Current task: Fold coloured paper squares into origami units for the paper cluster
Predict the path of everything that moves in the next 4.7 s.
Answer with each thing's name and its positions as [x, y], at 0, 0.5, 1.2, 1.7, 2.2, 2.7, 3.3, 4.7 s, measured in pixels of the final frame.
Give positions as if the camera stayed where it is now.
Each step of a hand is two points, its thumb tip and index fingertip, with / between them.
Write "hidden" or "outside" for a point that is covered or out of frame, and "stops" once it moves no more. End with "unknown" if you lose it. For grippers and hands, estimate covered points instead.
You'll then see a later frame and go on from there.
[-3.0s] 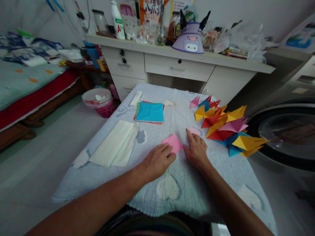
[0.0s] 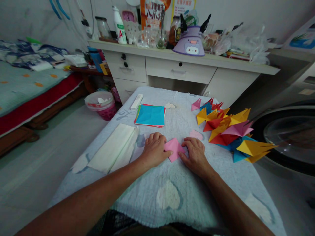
pink folded origami paper: [174, 149] [176, 147] [178, 142] [178, 143] [178, 144] [178, 145] [177, 143] [173, 139]
left hand: [170, 151]/[166, 144] [170, 150]/[171, 143] [171, 147]/[173, 139] [171, 148]/[176, 143] [167, 147]/[171, 146] [166, 147]/[170, 150] [174, 151]/[173, 146] [172, 146]/[174, 141]
right hand: [180, 152]/[182, 147] [182, 150]/[182, 148] [185, 148]/[184, 149] [184, 149]/[183, 151] [183, 149]/[183, 151] [183, 149]/[184, 151] [184, 147]/[185, 148] [187, 147]/[186, 140]

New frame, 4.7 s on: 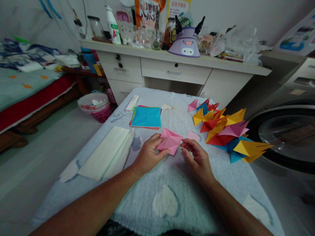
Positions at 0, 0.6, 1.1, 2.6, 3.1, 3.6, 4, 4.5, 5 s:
pink folded origami paper: [170, 141] [170, 142] [170, 143] [171, 147] [172, 145] [176, 152] [177, 153] [174, 148] [174, 147]
left hand: [168, 149]/[170, 143] [167, 150]/[171, 137] [166, 152]/[171, 136] [169, 154]/[173, 141] [176, 154]/[173, 146] [176, 157]/[174, 155] [176, 158]/[174, 145] [171, 154]/[170, 144] [168, 152]/[171, 143]
right hand: [183, 149]/[182, 141] [183, 151]/[181, 145] [182, 153]/[177, 145] [179, 154]/[178, 151] [179, 153]/[180, 155] [179, 154]/[179, 156] [184, 148]/[185, 152] [179, 152]/[180, 146] [178, 154]/[179, 152]

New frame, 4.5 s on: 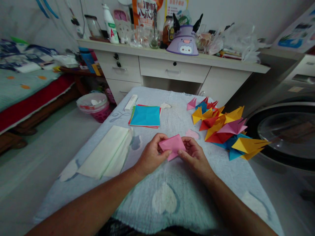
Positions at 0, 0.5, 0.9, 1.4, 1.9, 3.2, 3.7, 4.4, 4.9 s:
pink folded origami paper: [173, 146] [173, 145] [172, 146] [173, 146] [172, 145] [165, 138] [166, 137] [167, 139] [166, 144]
left hand: [170, 152]/[169, 142] [167, 150]/[170, 141] [169, 151]/[171, 138] [170, 152]/[169, 147] [170, 151]/[171, 145] [166, 143]/[164, 142] [168, 147]/[168, 144] [167, 151]/[171, 147] [170, 153]/[173, 150]
right hand: [178, 150]/[179, 144] [177, 152]/[178, 150] [177, 151]/[178, 150] [177, 151]/[178, 150] [178, 151]/[178, 151] [181, 152]/[178, 140] [181, 153]/[177, 139] [181, 155]/[178, 140] [179, 155]/[174, 144]

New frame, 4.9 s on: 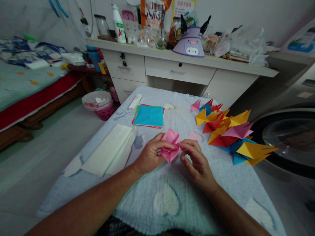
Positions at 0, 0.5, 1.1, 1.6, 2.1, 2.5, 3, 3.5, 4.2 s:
pink folded origami paper: [170, 145] [172, 149] [171, 145] [172, 147] [171, 150] [171, 157] [170, 158] [172, 155] [176, 148]
left hand: [174, 154]/[176, 151] [173, 155]/[175, 148] [172, 153]/[176, 151] [174, 154]/[176, 153] [175, 155]/[171, 134] [176, 155]/[175, 155] [172, 146]/[171, 151] [163, 137]/[173, 139] [173, 147]/[174, 144]
right hand: [183, 157]/[178, 146] [183, 158]/[177, 155] [182, 155]/[180, 154] [181, 156]/[180, 154] [180, 155]/[178, 159] [177, 157]/[175, 162] [177, 156]/[178, 162] [181, 152]/[179, 158] [188, 148]/[180, 155]

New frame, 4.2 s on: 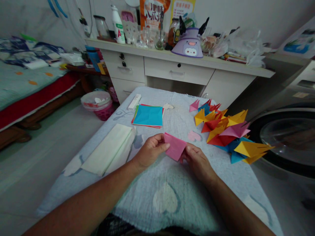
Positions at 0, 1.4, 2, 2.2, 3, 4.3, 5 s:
pink folded origami paper: [175, 147] [173, 137] [172, 135] [171, 135] [172, 143] [175, 147] [177, 157]
left hand: [172, 146]/[172, 143] [170, 147]/[173, 141] [170, 144]/[173, 141] [170, 144]/[173, 140] [167, 147]/[175, 143] [172, 152]/[173, 140] [175, 158]/[175, 161]
right hand: [187, 147]/[179, 154] [185, 148]/[187, 138] [184, 151]/[183, 138] [184, 151]/[183, 138] [182, 154]/[179, 141] [180, 154]/[185, 139] [182, 151]/[182, 154]

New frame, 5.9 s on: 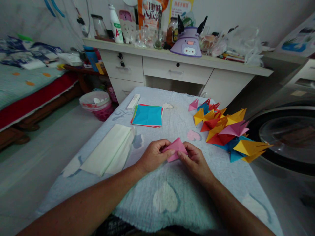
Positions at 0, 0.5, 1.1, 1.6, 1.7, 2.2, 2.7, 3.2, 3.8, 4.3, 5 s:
pink folded origami paper: [175, 149] [175, 147] [175, 147] [176, 146] [177, 146] [178, 146] [172, 138] [172, 138] [171, 140] [171, 145] [171, 146]
left hand: [174, 152]/[173, 151] [170, 152]/[172, 147] [170, 151]/[174, 144] [171, 151]/[176, 147] [171, 151]/[177, 148] [172, 153]/[179, 152] [170, 147]/[174, 145] [170, 147]/[173, 146] [169, 149]/[176, 148] [170, 150]/[177, 150] [170, 151]/[171, 145]
right hand: [178, 153]/[177, 153] [183, 151]/[184, 139] [186, 154]/[184, 146] [187, 153]/[184, 147] [187, 152]/[185, 148] [184, 154]/[180, 152] [189, 148]/[188, 146] [186, 152]/[182, 145] [184, 153]/[182, 145] [182, 155]/[177, 145] [180, 157]/[173, 150]

